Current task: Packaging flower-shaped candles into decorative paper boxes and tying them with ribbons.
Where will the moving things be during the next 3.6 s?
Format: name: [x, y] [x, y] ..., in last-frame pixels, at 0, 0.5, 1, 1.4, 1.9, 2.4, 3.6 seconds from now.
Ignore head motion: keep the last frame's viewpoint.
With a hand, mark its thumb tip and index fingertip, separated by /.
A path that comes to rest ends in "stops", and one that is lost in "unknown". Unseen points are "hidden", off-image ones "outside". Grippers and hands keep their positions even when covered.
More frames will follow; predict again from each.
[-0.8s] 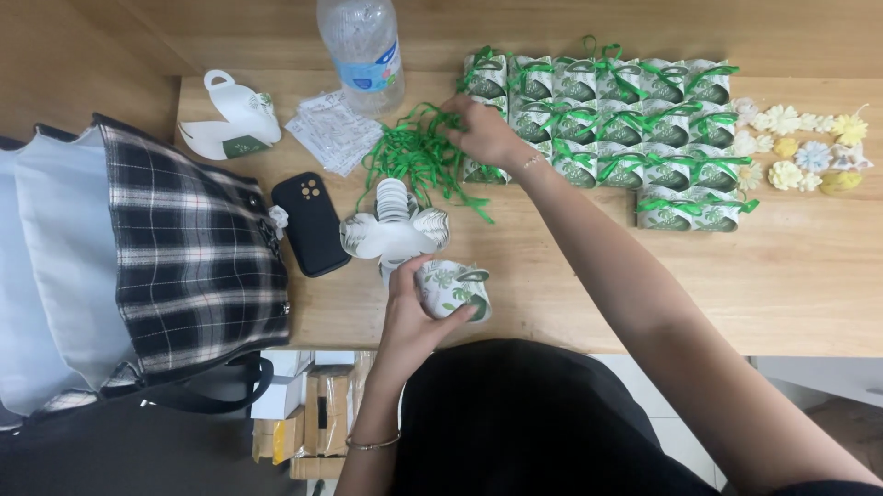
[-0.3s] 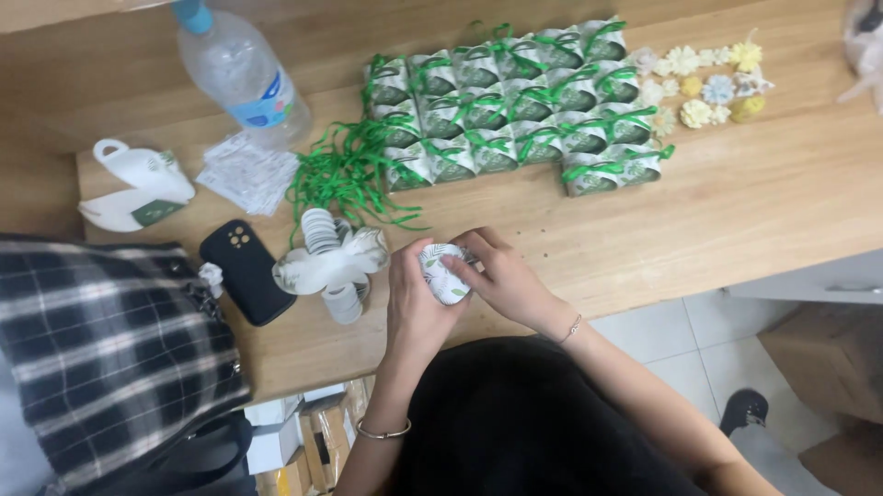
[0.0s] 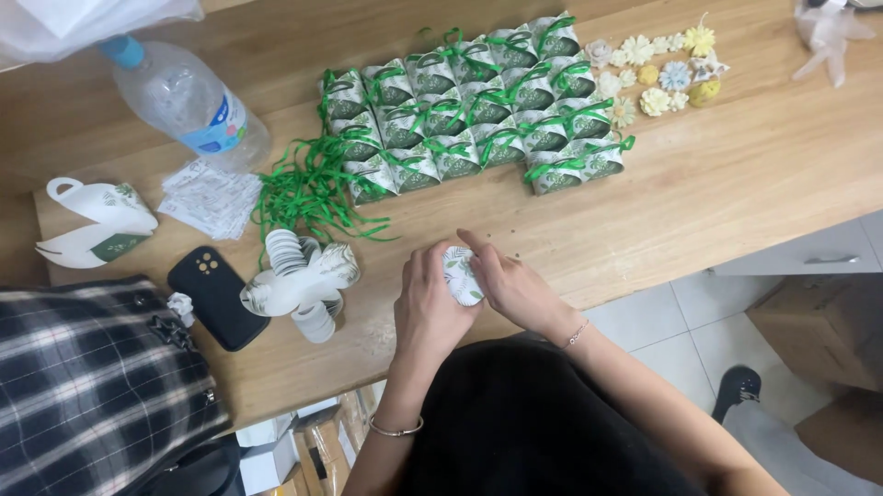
green and white leaf-print paper box: [462, 276] [503, 240] [502, 225] [499, 221] [486, 219] [529, 205] [562, 203]
left hand: [478, 292]/[445, 242] [521, 263]/[490, 207] [520, 240]/[487, 192] [518, 237]/[486, 183] [493, 232]/[448, 189] [527, 235]/[478, 180] [522, 208]/[518, 194]
right hand: [473, 267]/[470, 234] [512, 241]/[499, 198] [531, 218]/[544, 187] [521, 220]/[530, 211] [551, 190]/[564, 178] [540, 210]/[531, 187] [535, 208]/[607, 161]

